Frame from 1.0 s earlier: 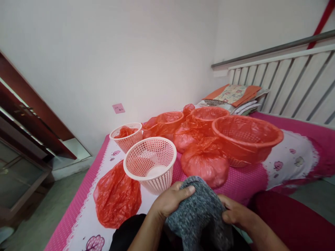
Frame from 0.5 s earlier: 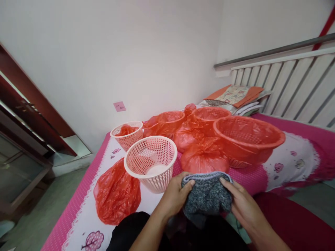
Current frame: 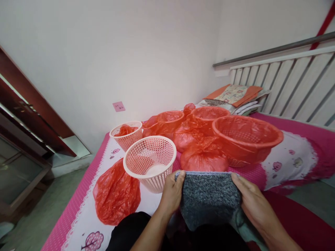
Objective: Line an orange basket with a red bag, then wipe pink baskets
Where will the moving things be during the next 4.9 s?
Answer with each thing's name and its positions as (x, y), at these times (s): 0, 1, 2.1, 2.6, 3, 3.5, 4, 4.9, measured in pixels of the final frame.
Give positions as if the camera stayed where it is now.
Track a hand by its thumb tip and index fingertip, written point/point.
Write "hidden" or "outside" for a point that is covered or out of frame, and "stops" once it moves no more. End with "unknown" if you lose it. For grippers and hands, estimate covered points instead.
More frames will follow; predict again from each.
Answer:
gray speckled cloth: (209, 198) (203, 200) (214, 193) (222, 241) (229, 240) (229, 233) (225, 217) (217, 221)
left hand: (185, 169)/(184, 183) (189, 178)/(197, 178) (189, 183)/(190, 185) outside (210, 215)/(200, 204) (210, 218)/(201, 215) (218, 221)/(206, 209) (220, 207)/(222, 205)
right hand: (229, 173)/(219, 174) (224, 187)/(230, 189) (240, 173)/(241, 178) outside (238, 206)/(235, 203) (241, 220)/(239, 225) (232, 221)/(231, 213) unknown

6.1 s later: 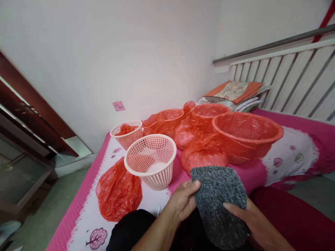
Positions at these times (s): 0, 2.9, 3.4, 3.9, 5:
gray speckled cloth: (220, 204) hidden hidden (230, 192) (153, 162)
empty pink perforated basket: (151, 160) (151, 160) (151, 161) hidden (175, 196)

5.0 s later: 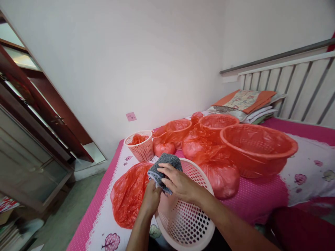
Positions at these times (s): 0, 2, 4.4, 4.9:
gray speckled cloth: (164, 172) (180, 178) (197, 206) (192, 182)
empty pink perforated basket: (184, 206) (182, 214) (171, 200) (177, 208)
left hand: (164, 183)/(167, 174) (158, 193)/(162, 178) (148, 194)/(144, 183) (154, 185)/(153, 171)
right hand: (164, 180)/(155, 170) (174, 170)/(173, 163) (198, 199)/(197, 194) (189, 177)/(185, 172)

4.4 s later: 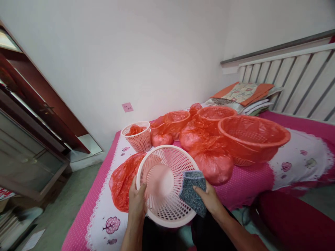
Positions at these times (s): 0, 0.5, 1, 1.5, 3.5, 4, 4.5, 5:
gray speckled cloth: (193, 191) (190, 169) (184, 172) (186, 171) (194, 179) (196, 182) (196, 182) (200, 183)
empty pink perforated basket: (168, 186) (174, 194) (175, 196) (172, 190) (172, 173) (174, 174) stops
left hand: (146, 180)/(143, 171) (152, 172)/(151, 159) (161, 167)/(168, 158) (158, 161)/(163, 154) (156, 155)/(156, 152) (159, 149)/(162, 146) (157, 151)/(160, 149) (156, 152)/(159, 149)
right hand: (194, 184)/(193, 180) (187, 164)/(183, 160) (174, 164)/(171, 159) (177, 159)/(176, 154) (193, 176)/(192, 174) (198, 175)/(193, 173) (205, 174)/(194, 173) (207, 178)/(203, 175)

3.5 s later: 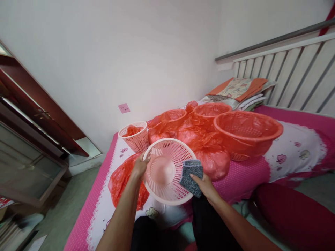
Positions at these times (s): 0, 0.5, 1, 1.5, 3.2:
gray speckled cloth: (192, 176) (193, 179) (193, 179) (197, 180) (165, 181)
empty pink perforated basket: (169, 172) (171, 173) (170, 174) (170, 174) (177, 181)
left hand: (152, 155)/(152, 152) (155, 149)/(158, 146) (153, 151)/(156, 148) (152, 152)/(156, 149) (156, 159)/(159, 154)
right hand: (190, 173)/(189, 171) (195, 173)/(191, 171) (202, 171)/(191, 171) (204, 174)/(200, 172) (164, 175)/(161, 172)

